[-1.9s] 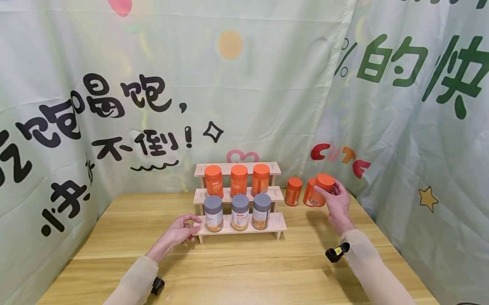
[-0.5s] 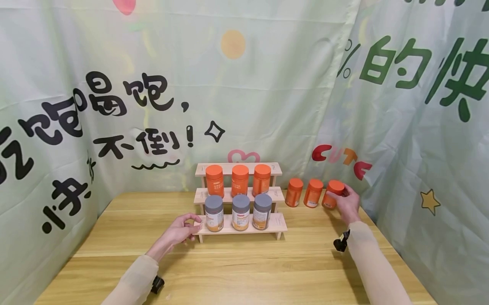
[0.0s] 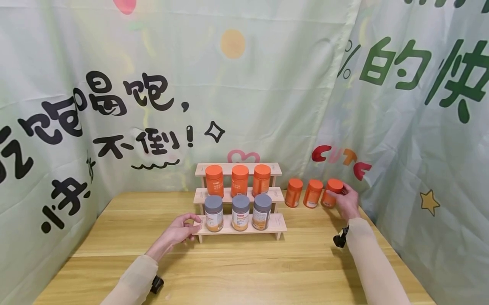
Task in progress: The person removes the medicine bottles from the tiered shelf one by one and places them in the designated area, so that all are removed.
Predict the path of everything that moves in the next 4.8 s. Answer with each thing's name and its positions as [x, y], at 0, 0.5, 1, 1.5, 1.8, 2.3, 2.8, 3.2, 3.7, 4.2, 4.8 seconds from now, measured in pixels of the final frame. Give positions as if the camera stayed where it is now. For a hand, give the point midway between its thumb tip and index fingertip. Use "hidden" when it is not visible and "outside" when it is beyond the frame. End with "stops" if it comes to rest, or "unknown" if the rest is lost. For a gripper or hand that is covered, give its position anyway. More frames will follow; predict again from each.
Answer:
right hand: [339, 186] [338, 186] [339, 187] [338, 187] [342, 183] [339, 181] [320, 184] [304, 185] [287, 181] [273, 177] [267, 174]

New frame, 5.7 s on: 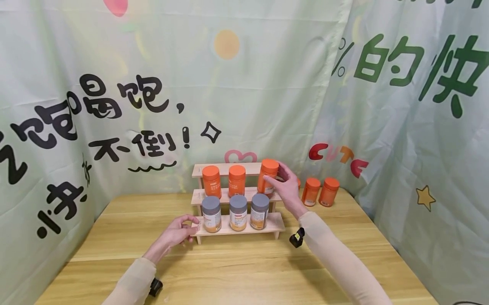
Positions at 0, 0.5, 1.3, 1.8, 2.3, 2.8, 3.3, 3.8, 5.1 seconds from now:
orange medicine bottle: [267, 176] [282, 176] [296, 190] [295, 204] stops
right hand: [273, 169] [288, 168] [302, 183] [301, 198] [301, 198] [301, 198] [301, 198] [301, 197] [309, 183]

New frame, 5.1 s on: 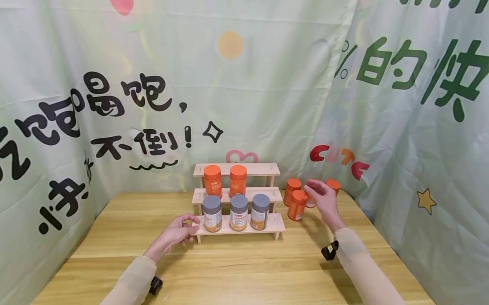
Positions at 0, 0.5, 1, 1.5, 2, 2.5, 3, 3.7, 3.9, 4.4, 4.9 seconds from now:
orange medicine bottle: [238, 180] [238, 180] [238, 180] [238, 180] [238, 180] [238, 180] [238, 181] [244, 178] [250, 176] [267, 174] [285, 176]
right hand: [310, 185] [297, 183] [277, 184] [260, 176] [249, 175] [244, 175] [240, 176] [248, 171] [254, 168] [271, 166] [291, 168]

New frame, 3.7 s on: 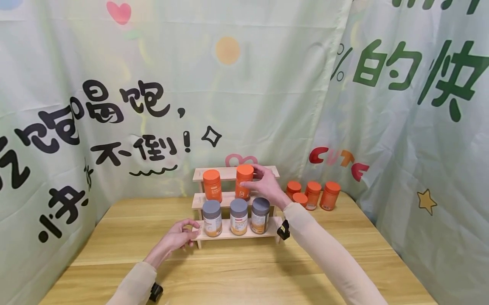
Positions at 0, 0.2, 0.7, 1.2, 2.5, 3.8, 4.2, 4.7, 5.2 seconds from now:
orange medicine bottle: [244, 181] [249, 179] [267, 177] [285, 179] [320, 192] [318, 209] stops
right hand: [247, 174] [252, 171] [270, 168] [289, 171] [326, 182] [324, 202] stops

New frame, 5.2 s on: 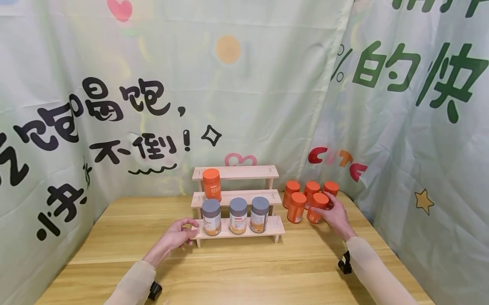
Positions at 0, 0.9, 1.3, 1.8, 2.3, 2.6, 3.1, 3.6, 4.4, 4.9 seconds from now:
orange medicine bottle: [212, 185] [212, 185] [212, 185] [212, 185] [212, 185] [212, 185] [212, 185] [212, 185] [216, 183] [224, 174]
right hand: [324, 200] [321, 184] [297, 182] [267, 184] [250, 179] [238, 180] [224, 179] [216, 178] [217, 175] [226, 165]

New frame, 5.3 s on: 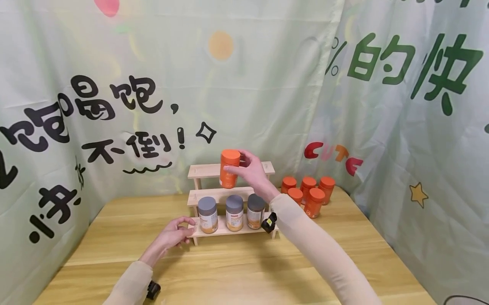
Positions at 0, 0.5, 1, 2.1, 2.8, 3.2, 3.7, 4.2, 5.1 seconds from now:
orange medicine bottle: [229, 169] [249, 170] [279, 174] [324, 185] [339, 193] [338, 195] [338, 198] [337, 204] [334, 203]
right hand: [232, 159] [253, 161] [284, 164] [333, 175] [347, 183] [346, 184] [345, 188] [344, 196] [343, 196]

